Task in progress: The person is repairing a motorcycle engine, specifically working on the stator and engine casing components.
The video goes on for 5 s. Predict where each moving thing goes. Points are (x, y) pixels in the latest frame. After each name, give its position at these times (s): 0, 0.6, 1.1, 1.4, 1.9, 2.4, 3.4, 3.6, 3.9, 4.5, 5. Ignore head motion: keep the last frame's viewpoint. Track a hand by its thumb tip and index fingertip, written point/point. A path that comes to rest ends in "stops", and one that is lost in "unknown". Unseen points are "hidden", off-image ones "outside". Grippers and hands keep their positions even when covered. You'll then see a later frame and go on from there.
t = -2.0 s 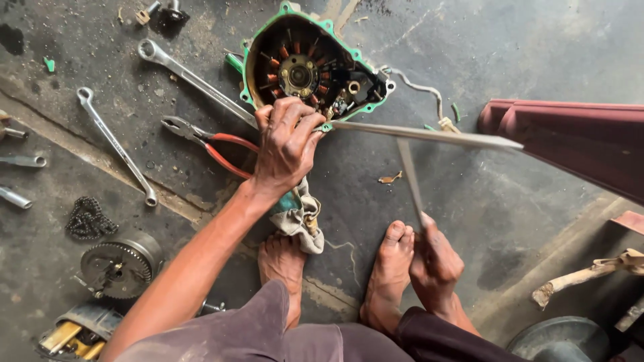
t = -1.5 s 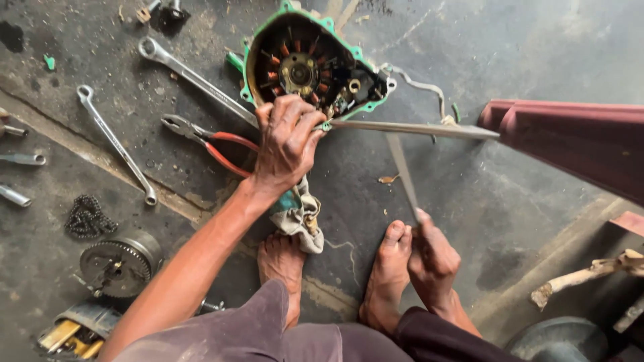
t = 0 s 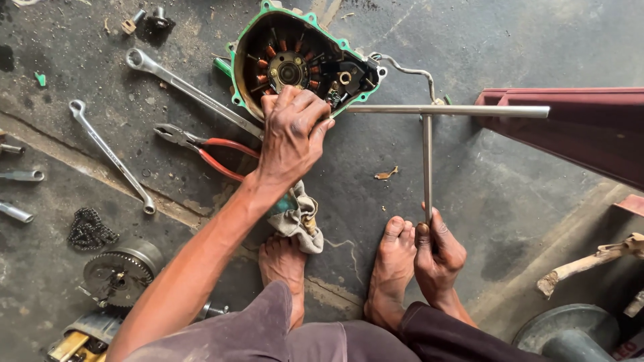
steel T-handle socket wrench: (427, 114) (431, 115) (439, 107) (432, 106) (428, 103) (417, 106) (423, 105) (426, 102) (428, 103) (432, 98) (431, 97)
left hand: (331, 122)/(326, 116) (334, 125)/(329, 123) (332, 151)/(324, 139) (319, 125)/(317, 90) (318, 120)/(307, 100) (325, 125)/(319, 99) (326, 119)/(324, 116) (317, 110)/(312, 108) (339, 177)/(322, 174) (322, 118)/(326, 111) (352, 182)/(338, 157)

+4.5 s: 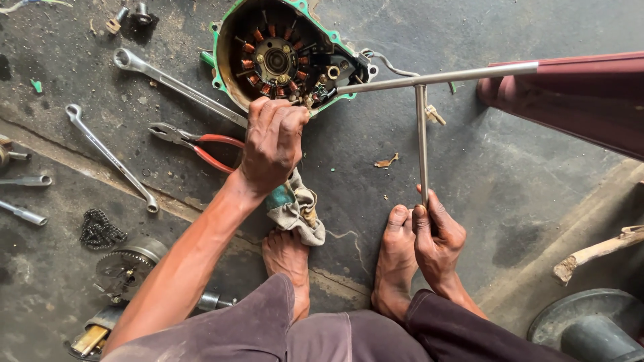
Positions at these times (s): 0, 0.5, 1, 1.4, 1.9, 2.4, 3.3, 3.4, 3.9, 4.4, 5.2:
steel T-handle socket wrench: (421, 85) (420, 85) (421, 84) (418, 87) (381, 114) (384, 104) (414, 95) (409, 89) (395, 100) (400, 103) (442, 117)
left hand: (304, 116)/(303, 108) (338, 178)/(320, 154) (307, 114)/(309, 86) (318, 150)/(310, 141) (313, 120)/(306, 101) (313, 121)/(307, 98) (315, 117)/(311, 103) (316, 116)/(310, 106) (315, 115)/(309, 109) stops
right hand: (418, 209)/(426, 187) (418, 207)/(426, 186) (418, 207)/(425, 186) (417, 209)/(425, 188) (416, 211)/(421, 192) (425, 212)/(430, 191) (428, 206)/(436, 185) (427, 204)/(435, 183) (429, 209)/(436, 188) (430, 211)/(438, 190) (430, 216)/(433, 197)

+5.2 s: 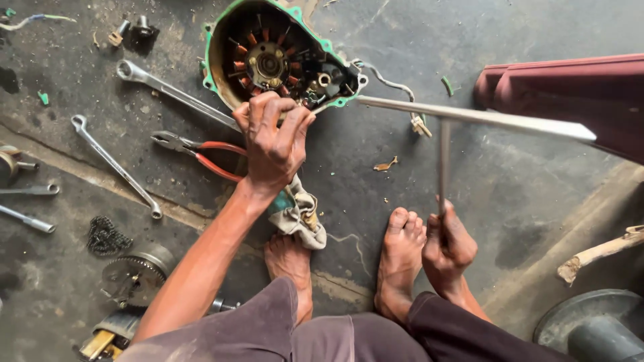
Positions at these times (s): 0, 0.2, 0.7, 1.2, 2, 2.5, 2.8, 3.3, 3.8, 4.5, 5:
steel T-handle socket wrench: (445, 118) (412, 112) (429, 112) (428, 119) (416, 113) (397, 105) (399, 111) (411, 110) (410, 128) (423, 115) (420, 117)
stator cover with copper coils and green gasket: (278, 61) (279, 62) (278, 63) (276, 64) (274, 69) (271, 67) (274, 64) (273, 63) (270, 62) (266, 62) (263, 63)
right hand: (434, 218)/(437, 199) (429, 218)/(436, 199) (431, 219)/(437, 200) (427, 216)/(432, 197) (431, 216)/(438, 196) (431, 212)/(437, 192) (430, 214)/(436, 193) (432, 216)/(437, 197) (414, 214)/(425, 193) (426, 214)/(429, 194) (424, 212)/(428, 193)

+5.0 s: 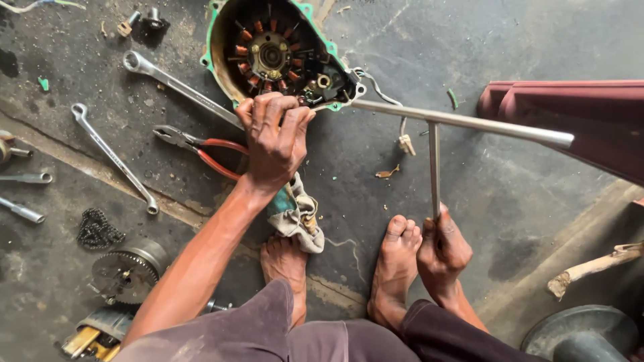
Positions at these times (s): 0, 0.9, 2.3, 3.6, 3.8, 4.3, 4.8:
steel T-handle socket wrench: (433, 121) (393, 106) (450, 91) (449, 87) (448, 85) (452, 85) (396, 101)
stator cover with copper coils and green gasket: (279, 55) (278, 59) (279, 50) (280, 48) (282, 45) (282, 45) (288, 45)
left hand: (313, 115)/(307, 112) (315, 116)/(310, 112) (338, 108)/(335, 76) (341, 101)/(342, 94) (339, 101)/(345, 90) (346, 118)/(343, 103) (337, 101)/(335, 67)

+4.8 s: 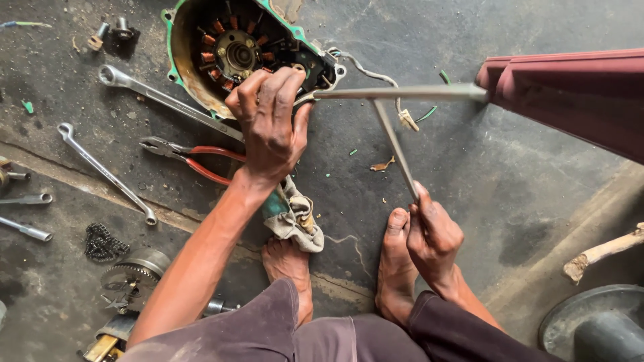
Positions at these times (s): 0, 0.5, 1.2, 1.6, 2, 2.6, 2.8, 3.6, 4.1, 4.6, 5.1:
steel T-handle socket wrench: (375, 99) (400, 102) (410, 95) (379, 97) (373, 107) (387, 87) (377, 84) (378, 101) (388, 110) (428, 79) (448, 67)
stator cover with copper coils and green gasket: (250, 55) (245, 56) (245, 60) (246, 62) (245, 62) (241, 60) (239, 59) (237, 59) (232, 63) (224, 54) (227, 55)
left hand: (310, 105)/(299, 72) (306, 102)/(302, 76) (306, 102)/(303, 91) (305, 106)/(302, 95) (299, 105)/(299, 91) (299, 103)/(297, 92) (298, 102)/(297, 91) (290, 107)/(290, 77) (287, 108)/(287, 79) (291, 109)/(285, 82) (287, 107)/(289, 91)
right hand: (418, 206)/(421, 183) (419, 205)/(427, 182) (424, 199)/(427, 177) (424, 202)/(427, 180) (417, 203)/(422, 181) (422, 201)/(424, 181) (421, 201)/(423, 180) (414, 205)/(413, 182) (414, 205)/(416, 180) (428, 199)/(432, 177) (435, 200)/(444, 179)

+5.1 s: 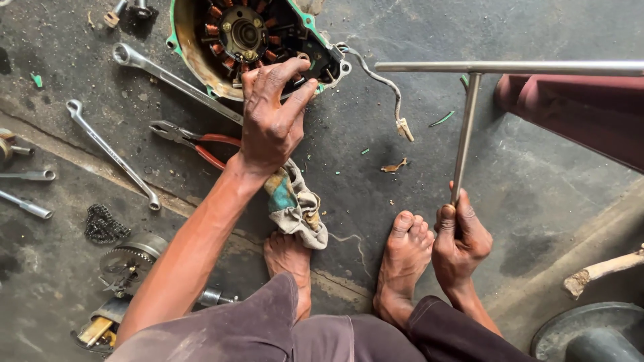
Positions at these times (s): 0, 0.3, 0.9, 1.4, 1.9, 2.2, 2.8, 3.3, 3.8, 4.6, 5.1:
steel T-handle socket wrench: (475, 72) (464, 71) (477, 66) (472, 63) (478, 62) (469, 63) (470, 63) (407, 69) (357, 98) (363, 104) (398, 86)
stator cover with copper coils and green gasket: (254, 38) (254, 38) (254, 38) (251, 36) (253, 38) (253, 38) (253, 38) (258, 56) (252, 52) (265, 63) (261, 60)
left hand: (308, 97)/(313, 81) (313, 91)/(313, 83) (332, 146)/(317, 143) (326, 89)/(318, 50) (329, 138)/(321, 120) (326, 123)/(319, 90) (309, 128)/(304, 94) (261, 105)/(192, 86) (239, 81)/(184, 45) (228, 83)/(202, 56) (228, 82)/(196, 55)
right hand: (446, 206)/(458, 185) (441, 204)/(453, 183) (445, 203)/(456, 181) (443, 202)/(453, 181) (444, 203)/(455, 181) (442, 203)/(452, 181) (440, 204)/(450, 182) (433, 200)/(441, 178) (409, 207)/(411, 184) (412, 197)/(405, 181) (424, 194)/(417, 181)

